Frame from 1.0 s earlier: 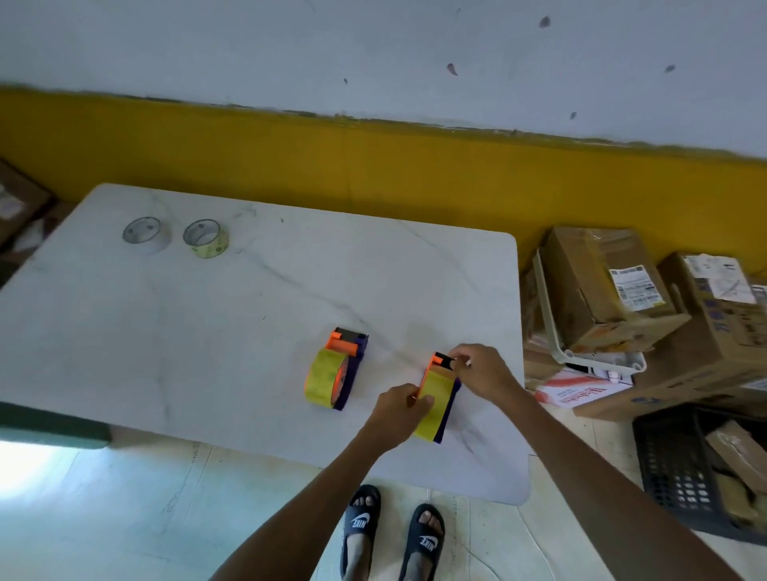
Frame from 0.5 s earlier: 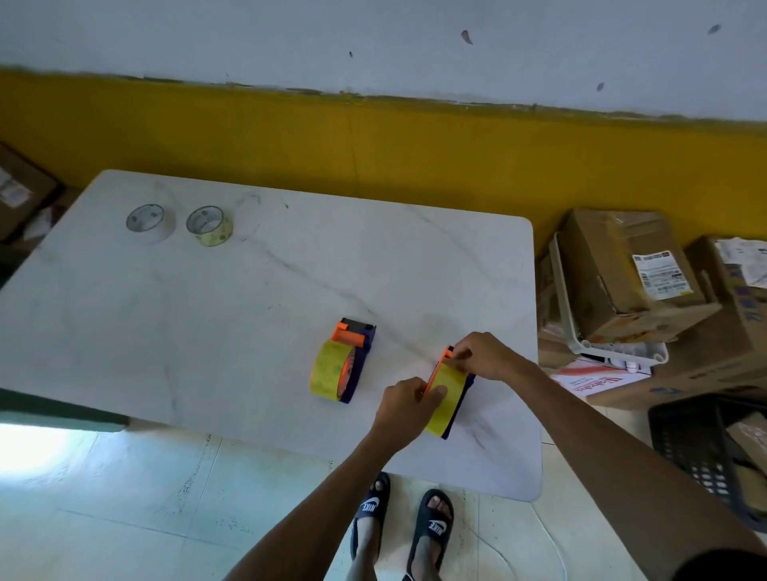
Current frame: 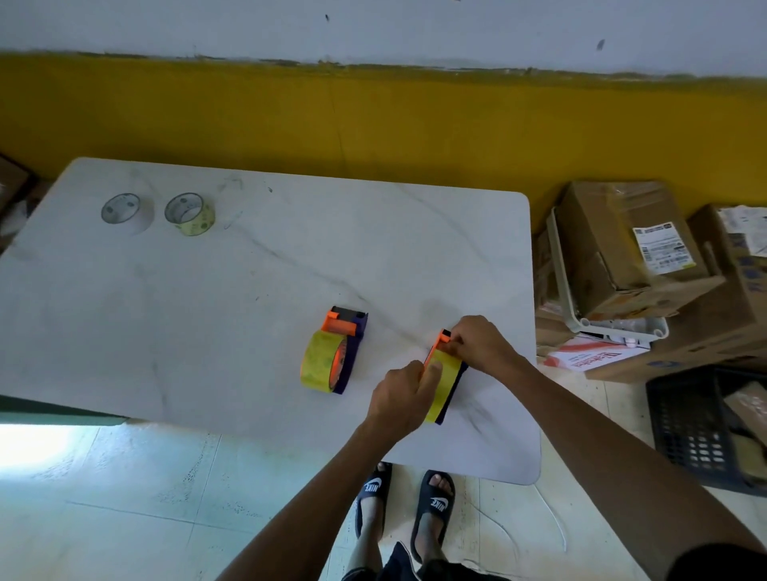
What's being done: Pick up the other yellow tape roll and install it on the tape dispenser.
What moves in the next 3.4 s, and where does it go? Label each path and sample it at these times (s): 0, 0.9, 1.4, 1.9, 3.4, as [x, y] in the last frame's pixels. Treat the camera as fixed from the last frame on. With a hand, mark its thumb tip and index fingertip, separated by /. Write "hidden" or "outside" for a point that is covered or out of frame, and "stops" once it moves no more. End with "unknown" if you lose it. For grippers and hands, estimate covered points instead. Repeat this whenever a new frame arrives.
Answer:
blue and orange tape dispenser with yellow tape roll: [445, 377] [435, 369] [426, 376] [415, 369] [412, 356]
left hand: [427, 359]/[422, 380] [445, 399]/[406, 380] [434, 415]/[403, 384] [411, 409]/[388, 386] [425, 385]/[399, 375]
right hand: [447, 344]/[467, 351] [477, 316]/[483, 325] [481, 311]/[485, 318] [460, 337]/[464, 346] [460, 335]/[447, 377]

